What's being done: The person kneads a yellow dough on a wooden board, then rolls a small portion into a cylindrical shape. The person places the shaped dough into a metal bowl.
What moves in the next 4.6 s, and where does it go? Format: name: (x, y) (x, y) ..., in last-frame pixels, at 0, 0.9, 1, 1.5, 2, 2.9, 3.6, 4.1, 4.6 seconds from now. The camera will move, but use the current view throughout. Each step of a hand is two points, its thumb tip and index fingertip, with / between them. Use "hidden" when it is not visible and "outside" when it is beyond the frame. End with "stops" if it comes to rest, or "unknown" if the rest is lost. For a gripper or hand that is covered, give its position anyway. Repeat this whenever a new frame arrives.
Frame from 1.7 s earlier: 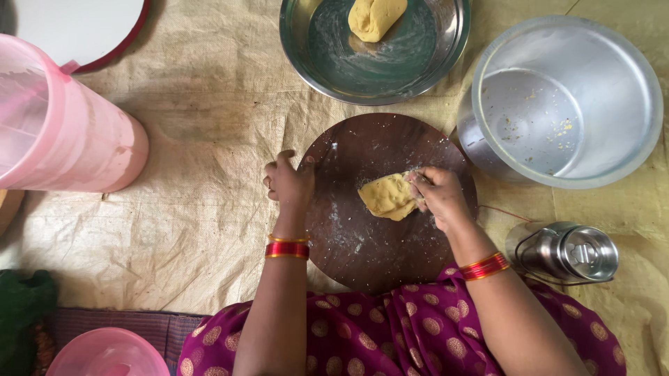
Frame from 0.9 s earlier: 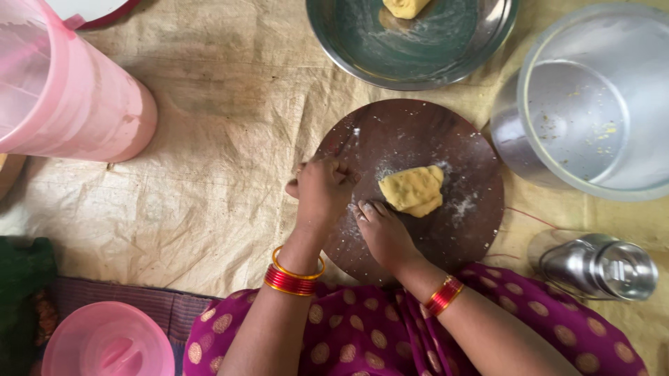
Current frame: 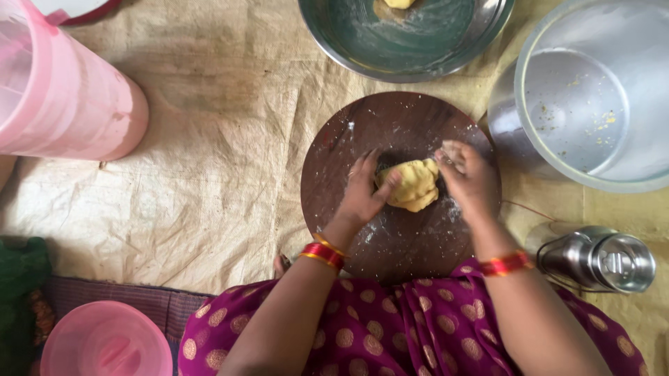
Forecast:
yellow dough portion: (410, 185) (404, 165) (409, 188) (412, 187) (398, 173) (417, 193) (392, 159) (409, 187) (385, 155)
left hand: (400, 175)/(375, 147) (413, 149)/(397, 156) (406, 191)/(408, 177) (410, 198)/(399, 178) (402, 163)/(386, 166) (401, 227)/(385, 190) (416, 215)/(390, 212) (353, 175)/(344, 141) (344, 172)/(344, 169)
right hand: (436, 160)/(443, 149) (413, 162)/(414, 148) (424, 217)/(424, 180) (416, 195)/(416, 175) (395, 163)/(401, 164) (450, 183)/(447, 181) (371, 159)/(383, 149) (398, 225)/(402, 173) (365, 117)/(382, 131)

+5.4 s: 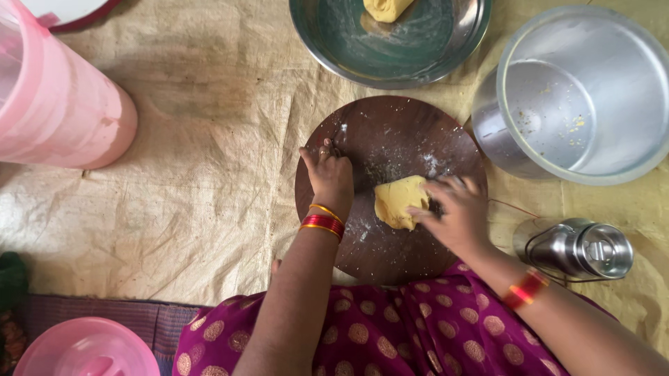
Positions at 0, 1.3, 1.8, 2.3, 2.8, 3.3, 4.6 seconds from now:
yellow dough portion: (401, 202) (409, 198) (412, 188) (398, 190) (385, 193) (389, 192) (385, 163)
left hand: (339, 176)/(339, 171) (336, 178)/(336, 152) (339, 177)/(338, 156) (339, 179)/(339, 172) (339, 193)/(337, 165) (338, 189)/(336, 150) (336, 180)/(333, 152)
right hand: (413, 212)/(421, 192) (378, 237)/(376, 219) (431, 153)/(418, 141) (363, 173)/(364, 165) (379, 244)/(378, 199) (361, 198)/(365, 184) (371, 141)/(382, 140)

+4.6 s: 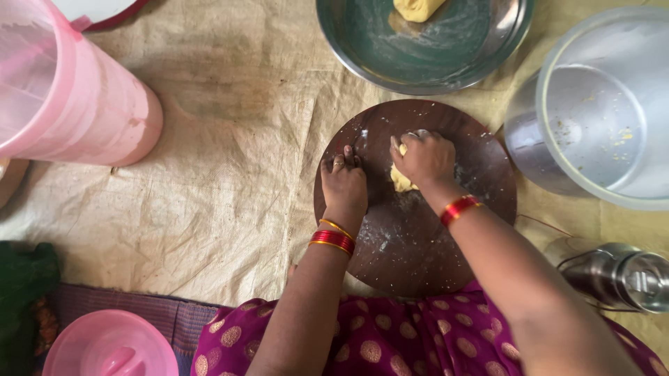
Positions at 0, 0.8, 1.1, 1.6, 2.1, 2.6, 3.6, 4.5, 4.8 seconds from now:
yellow dough portion: (408, 169) (408, 184) (408, 190) (430, 219) (417, 190) (445, 193) (431, 164) (431, 167) (439, 196)
left hand: (356, 184)/(354, 155) (357, 183)/(356, 164) (358, 184)/(356, 160) (356, 188)/(355, 158) (362, 191)/(355, 183) (361, 193)/(357, 179) (360, 190)/(359, 176) (358, 188)/(353, 167) (358, 185)/(358, 175)
right hand: (395, 146)/(406, 145) (385, 204)/(390, 192) (379, 174)/(393, 169) (425, 257)/(418, 239) (380, 195)/(385, 186) (452, 179)/(448, 171) (421, 185)/(420, 155) (430, 161)/(441, 144) (425, 198)/(439, 162)

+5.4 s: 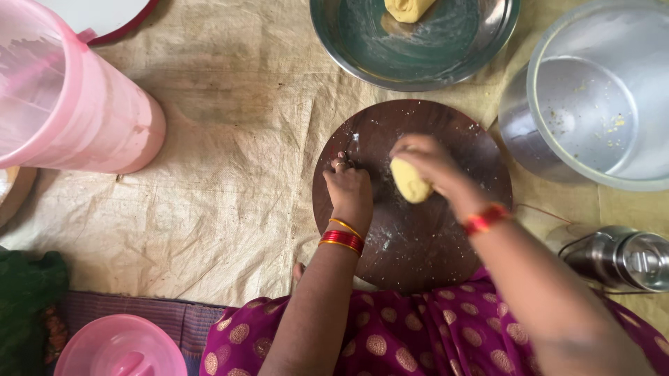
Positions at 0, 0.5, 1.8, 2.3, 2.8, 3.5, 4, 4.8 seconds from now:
yellow dough portion: (412, 178) (408, 194) (388, 179) (380, 161) (388, 198) (418, 216) (405, 202) (421, 205)
left hand: (358, 188)/(355, 179) (356, 187)/(352, 180) (351, 182)/(344, 159) (356, 181)/(350, 162) stops
right hand: (392, 157)/(392, 157) (405, 197)/(398, 172) (364, 140)/(374, 105) (350, 107)/(375, 64) (380, 197)/(389, 155) (495, 205)/(455, 211) (423, 180)/(416, 166) (388, 244)/(374, 213)

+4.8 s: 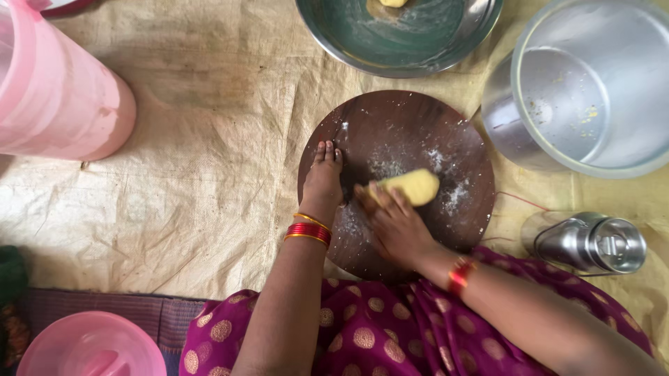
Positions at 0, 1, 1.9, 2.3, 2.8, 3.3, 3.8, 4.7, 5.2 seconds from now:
yellow dough portion: (405, 190) (403, 194) (429, 166) (389, 181) (405, 179) (389, 148) (407, 85) (410, 87) (429, 184)
left hand: (330, 175)/(338, 145) (329, 177)/(335, 146) (330, 169)/(334, 143) (330, 166)/(332, 145) (333, 164)/(334, 145) (330, 164)/(331, 145) (339, 166)/(334, 145) (348, 196)/(332, 152) (371, 121)/(352, 138)
right hand: (372, 230)/(357, 199) (423, 175)/(429, 150) (401, 190)/(431, 128) (366, 206)/(374, 166) (380, 209)/(372, 175) (369, 147)/(391, 101) (399, 68)/(408, 52) (390, 76)/(393, 71) (432, 217)/(429, 152)

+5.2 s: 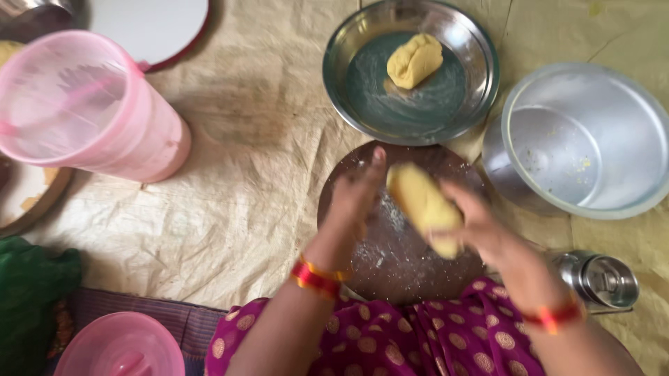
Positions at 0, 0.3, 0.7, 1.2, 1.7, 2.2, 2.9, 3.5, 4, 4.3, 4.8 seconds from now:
yellow dough portion: (425, 209) (430, 248) (428, 224) (428, 225) (431, 222) (427, 220) (424, 219) (418, 217) (421, 216) (424, 215) (431, 205)
left hand: (378, 153)/(364, 170) (405, 214)/(418, 218) (419, 212)/(413, 201) (423, 215)/(422, 197) (420, 213)/(421, 202) (426, 226)/(422, 201) (420, 212)/(417, 197) (414, 209)/(406, 199) (408, 206)/(407, 203) (409, 203)/(409, 204) (419, 204)/(413, 191)
right hand: (426, 234)/(427, 184) (432, 277)/(444, 207) (465, 227)/(453, 207) (475, 231)/(467, 213) (486, 232)/(488, 216) (476, 228)/(475, 214) (472, 228)/(474, 213) (446, 224)/(445, 207) (451, 232)/(466, 173) (447, 230)/(446, 203) (461, 227)/(465, 186)

